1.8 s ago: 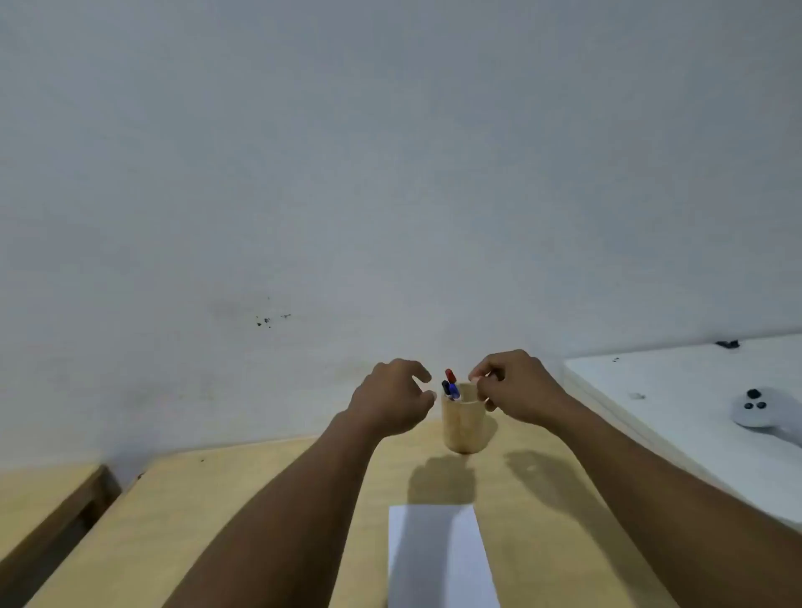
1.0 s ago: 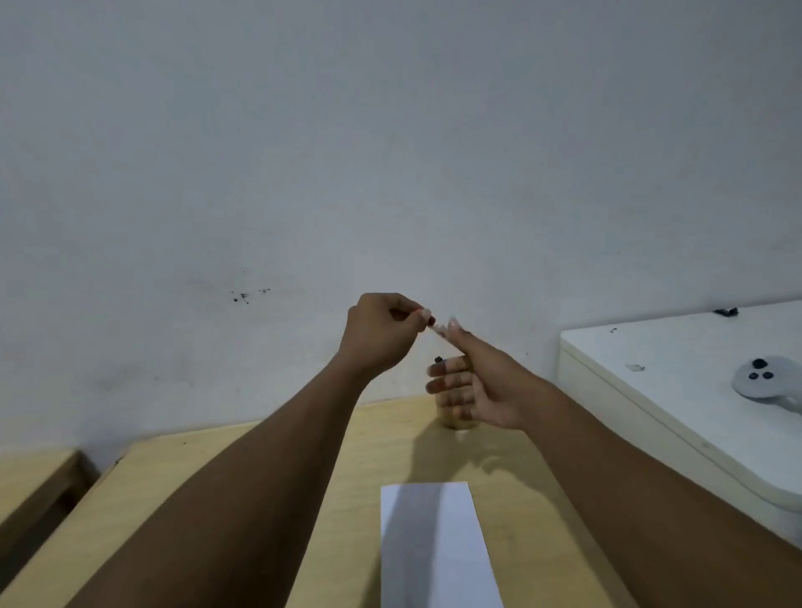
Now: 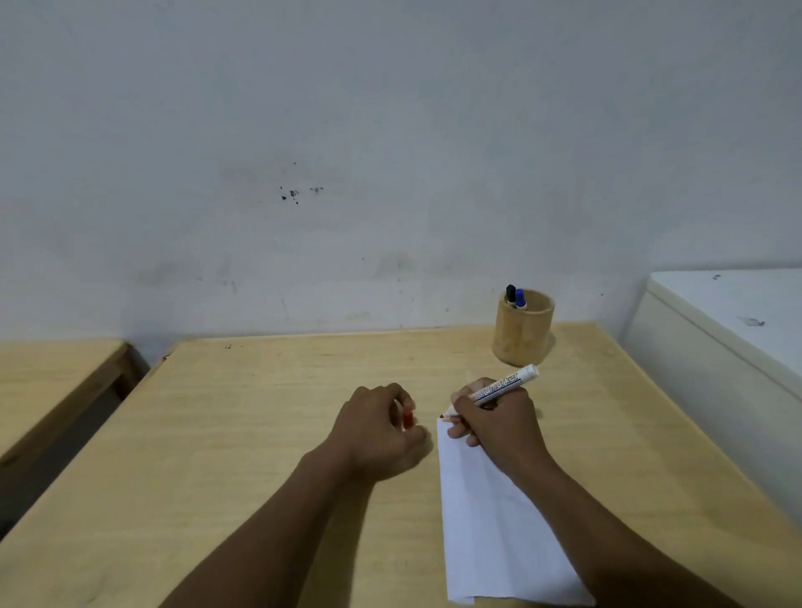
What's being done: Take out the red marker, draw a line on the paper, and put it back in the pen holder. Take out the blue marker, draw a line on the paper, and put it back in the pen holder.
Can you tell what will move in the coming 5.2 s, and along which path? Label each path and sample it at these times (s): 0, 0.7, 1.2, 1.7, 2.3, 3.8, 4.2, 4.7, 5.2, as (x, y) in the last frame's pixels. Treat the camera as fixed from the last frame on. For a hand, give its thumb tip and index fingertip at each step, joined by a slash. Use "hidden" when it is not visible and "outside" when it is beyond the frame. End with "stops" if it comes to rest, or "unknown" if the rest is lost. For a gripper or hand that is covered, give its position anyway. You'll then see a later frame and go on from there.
red marker: (491, 391) (511, 377) (569, 300) (564, 293) (524, 285) hidden (508, 293) stops
blue marker: (520, 303) (520, 303) (520, 303) (520, 303) (520, 303) (524, 281) (508, 395) (488, 408) (546, 371)
red marker cap: (407, 417) (407, 417) (476, 311) (503, 303) hidden hidden (505, 281) stops
blue marker cap: (520, 297) (520, 297) (520, 297) (520, 297) (520, 297) (401, 303) (399, 431) (401, 432) (397, 385)
left hand: (427, 431)/(412, 418) (430, 434)/(415, 419) (472, 312)/(479, 313) (504, 296)/(503, 311) (519, 259)/(512, 264) (396, 290)/(396, 319) (412, 442)/(398, 442) (454, 461)/(407, 418) (409, 396)/(401, 404)
right hand: (458, 402)/(457, 408) (476, 377)/(472, 389) (531, 294)/(519, 297) (521, 284)/(520, 304) (597, 260)/(592, 285) (506, 268)/(500, 278) (476, 404)/(472, 411) (449, 418)/(458, 424) (502, 356)/(505, 365)

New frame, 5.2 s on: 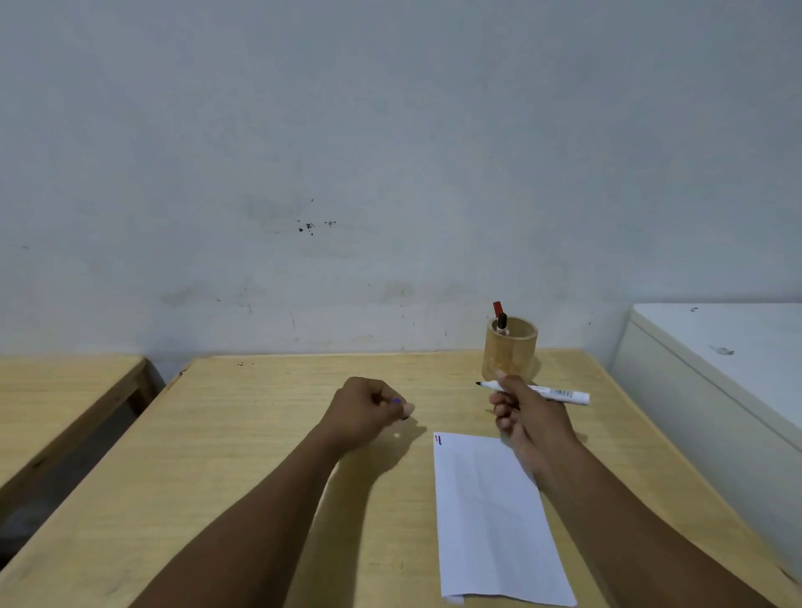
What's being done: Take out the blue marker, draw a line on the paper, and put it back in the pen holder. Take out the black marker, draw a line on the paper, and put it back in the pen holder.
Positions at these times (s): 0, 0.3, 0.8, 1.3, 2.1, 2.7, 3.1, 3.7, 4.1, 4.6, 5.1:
blue marker: (534, 391) (548, 334) (541, 309) (526, 314) (511, 329) stops
black marker: (503, 327) (503, 327) (503, 327) (503, 327) (510, 329) (501, 298) (481, 328) (490, 407) (487, 416) (505, 406) (529, 310)
blue marker cap: (397, 401) (458, 327) (493, 310) (497, 292) (510, 325) stops
black marker cap: (503, 321) (503, 321) (503, 321) (503, 321) (481, 304) (459, 286) (410, 327) (398, 437) (402, 436) (398, 436) (438, 315)
left hand: (408, 411)/(401, 419) (458, 321)/(458, 336) (494, 301)/(494, 316) (511, 288)/(502, 296) (507, 317)/(505, 315) (459, 273)/(453, 293) (404, 315)/(410, 341) (414, 444)/(400, 438) (447, 471)/(406, 426) (424, 460)/(405, 436) (438, 302)/(444, 322)
right hand: (493, 376)/(496, 385) (518, 327)/(505, 329) (514, 294)/(502, 311) (584, 302)/(575, 330) (557, 316)/(551, 338) (486, 281)/(475, 296) (466, 315)/(453, 322) (461, 417)/(462, 421) (457, 428)/(459, 434) (473, 413)/(468, 423) (498, 307)/(489, 312)

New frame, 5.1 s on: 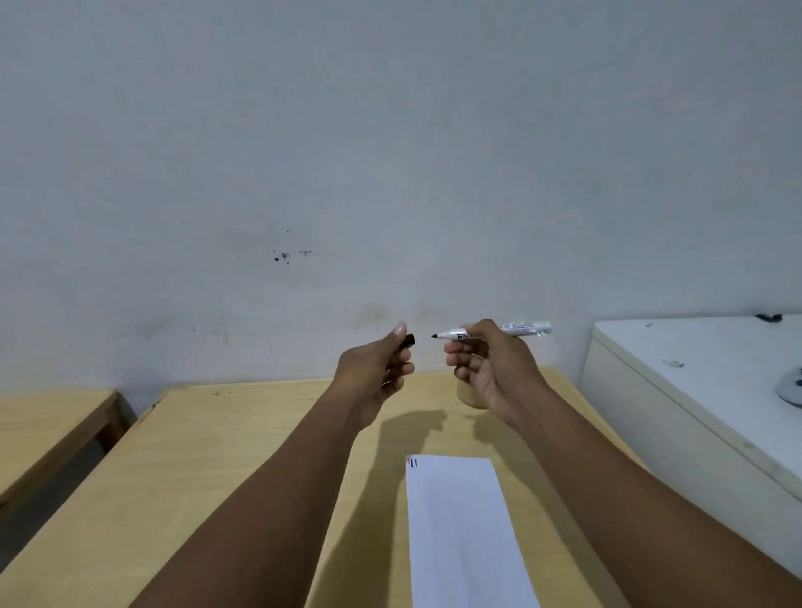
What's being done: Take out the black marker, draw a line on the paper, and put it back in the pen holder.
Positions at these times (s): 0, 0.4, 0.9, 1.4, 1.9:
black marker: (493, 332) (489, 329) (465, 325) (484, 316) (478, 325)
black marker cap: (409, 340) (436, 338) (449, 312) (460, 290) (461, 303)
left hand: (408, 328)/(415, 345) (438, 325)/(440, 342) (440, 300)/(434, 313) (475, 287)/(467, 296) (481, 303)/(468, 307)
right hand: (464, 330)/(456, 336) (456, 325)/(451, 337) (502, 310)/(504, 335) (519, 336)/(521, 348) (515, 345)/(514, 354)

